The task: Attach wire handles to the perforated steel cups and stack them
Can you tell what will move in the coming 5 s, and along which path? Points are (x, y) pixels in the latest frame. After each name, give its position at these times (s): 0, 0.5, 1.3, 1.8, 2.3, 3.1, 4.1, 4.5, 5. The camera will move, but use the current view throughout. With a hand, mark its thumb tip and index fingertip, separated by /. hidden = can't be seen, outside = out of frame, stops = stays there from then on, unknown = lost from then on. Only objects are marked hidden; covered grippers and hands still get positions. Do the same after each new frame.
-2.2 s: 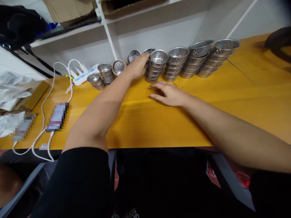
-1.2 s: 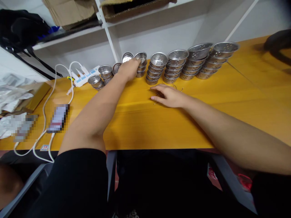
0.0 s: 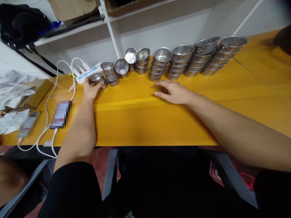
perforated steel cup: (96, 78) (97, 80) (97, 73) (146, 92) (146, 93) (142, 93) (139, 84) (146, 82) (142, 90)
perforated steel cup: hidden hidden (99, 79) (139, 95) (139, 97) (133, 95) (132, 89) (132, 87) (133, 81)
left hand: (107, 81)/(94, 78) (107, 83)/(94, 80) (108, 81)/(97, 68) (144, 103)/(146, 86) (146, 103)/(147, 84) (144, 105)/(143, 89) (143, 95)/(138, 80) (142, 98)/(134, 75) (138, 91)/(129, 69)

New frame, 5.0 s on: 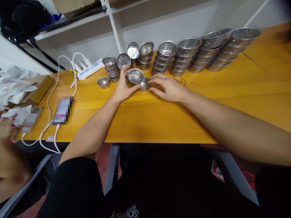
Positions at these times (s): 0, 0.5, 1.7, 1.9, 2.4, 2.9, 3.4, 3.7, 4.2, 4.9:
perforated steel cup: (135, 77) (142, 84) (131, 74) (135, 74) (142, 80) (142, 81) (143, 79) stops
perforated steel cup: (104, 83) (104, 83) (104, 83) (104, 83) (104, 83) (104, 83) (104, 83) (104, 80) (133, 78) (144, 87)
left hand: (140, 87)/(131, 64) (144, 96)/(144, 76) (135, 85)/(128, 64) (138, 84)/(131, 65) (144, 89)/(141, 73) (145, 92)/(141, 74) (114, 78)/(99, 67) (111, 79)/(98, 77) (138, 94)/(133, 69) (145, 102)/(146, 80)
right hand: (150, 88)/(144, 85) (149, 94)/(143, 91) (158, 92)/(161, 89) (160, 94)/(164, 91) (149, 94)/(143, 79) (150, 96)/(143, 81) (152, 97)/(145, 80) (152, 96)/(146, 79) (151, 93)/(142, 80) (147, 99)/(149, 95)

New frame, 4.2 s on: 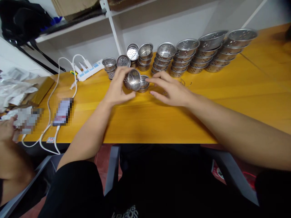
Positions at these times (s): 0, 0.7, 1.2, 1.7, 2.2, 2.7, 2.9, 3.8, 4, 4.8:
perforated steel cup: (133, 80) (143, 89) (143, 91) (140, 83) (137, 74) (140, 78) stops
left hand: (137, 95)/(132, 70) (145, 103)/(146, 81) (145, 105)/(146, 84) (142, 96)/(137, 74) (139, 86)/(132, 67) (142, 87)/(138, 69) (141, 84)/(138, 70) (114, 74)/(107, 67) (118, 74)/(107, 72) (116, 71)/(105, 73)
right hand: (150, 94)/(142, 81) (147, 100)/(148, 96) (149, 102)/(152, 98) (153, 87)/(150, 80) (156, 92)/(152, 82) (148, 95)/(141, 77) (148, 95)/(141, 78) (150, 97)/(144, 78) stops

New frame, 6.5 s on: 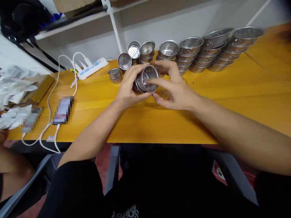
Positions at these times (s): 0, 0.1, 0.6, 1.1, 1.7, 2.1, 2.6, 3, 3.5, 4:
perforated steel cup: (149, 78) (149, 81) (147, 83) (144, 82) (136, 71) (152, 68) (153, 71) (152, 77) (152, 77) (153, 72)
perforated steel cup: (140, 82) (141, 85) (138, 87) (135, 87) (127, 80) (129, 81) (135, 88) (134, 88) (134, 87) (138, 87)
left hand: (157, 92)/(147, 70) (157, 94)/(149, 72) (156, 98)/(151, 77) (149, 96)/(146, 71) (137, 85)/(132, 67) (138, 87)/(133, 65) (138, 86)/(140, 74) (139, 86)/(141, 75) (139, 86)/(141, 72) (144, 106)/(140, 79)
right hand: (147, 102)/(141, 83) (148, 102)/(141, 85) (149, 98)/(146, 85) (152, 91)/(150, 73) (153, 90)/(149, 69) (155, 81)/(151, 74) (154, 82)/(150, 75) (151, 88)/(147, 75) (149, 91)/(142, 84) (148, 94)/(138, 83)

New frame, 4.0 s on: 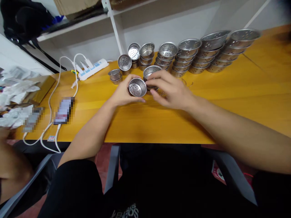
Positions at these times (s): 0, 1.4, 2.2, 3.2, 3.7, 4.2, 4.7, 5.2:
perforated steel cup: hidden hidden hidden (152, 92) (145, 95) (145, 95) (143, 91) (143, 80)
perforated steel cup: hidden hidden hidden (153, 88) (145, 92) (145, 92) (143, 88) (143, 77)
perforated steel cup: hidden hidden hidden (153, 84) (145, 88) (145, 88) (143, 85) (142, 72)
perforated steel cup: (152, 72) (152, 72) (152, 72) (154, 74) (147, 83) (147, 83) (143, 80) (142, 67)
perforated steel cup: (137, 88) (140, 94) (141, 96) (130, 74) (139, 71) (144, 73) (142, 70) (141, 58)
left hand: (144, 106)/(140, 80) (148, 111)/(144, 91) (144, 108)/(144, 94) (139, 80)/(129, 66) (148, 81)/(138, 59) (150, 82)/(142, 61) (148, 81)/(137, 60) (141, 82)/(138, 78)
right hand: (148, 94)/(138, 84) (145, 108)/(142, 103) (147, 102)/(149, 99) (157, 91)/(157, 73) (149, 94)/(147, 63) (150, 92)/(144, 69) (148, 95)/(146, 65) (149, 99)/(142, 85)

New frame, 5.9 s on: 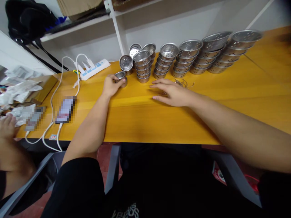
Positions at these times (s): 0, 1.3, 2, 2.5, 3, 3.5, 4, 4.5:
perforated steel cup: (120, 77) (144, 93) (141, 91) (115, 82) (116, 83) (117, 84) (117, 84) hidden
perforated steel cup: (122, 83) (129, 85) (129, 85) (129, 85) (130, 84) (144, 92) (145, 93) (125, 77)
left hand: (124, 81)/(117, 82) (147, 105)/(146, 88) (144, 103)/(140, 86) (119, 89)/(114, 78) (135, 95)/(128, 80) (144, 104)/(148, 87) (145, 103)/(149, 86) (131, 88)/(121, 70)
right hand: (152, 98)/(147, 88) (148, 103)/(153, 99) (151, 94)/(154, 89) (159, 98)/(164, 95) (156, 96)/(156, 94) (151, 102)/(147, 100) (149, 101)/(153, 99) (153, 98)/(155, 92)

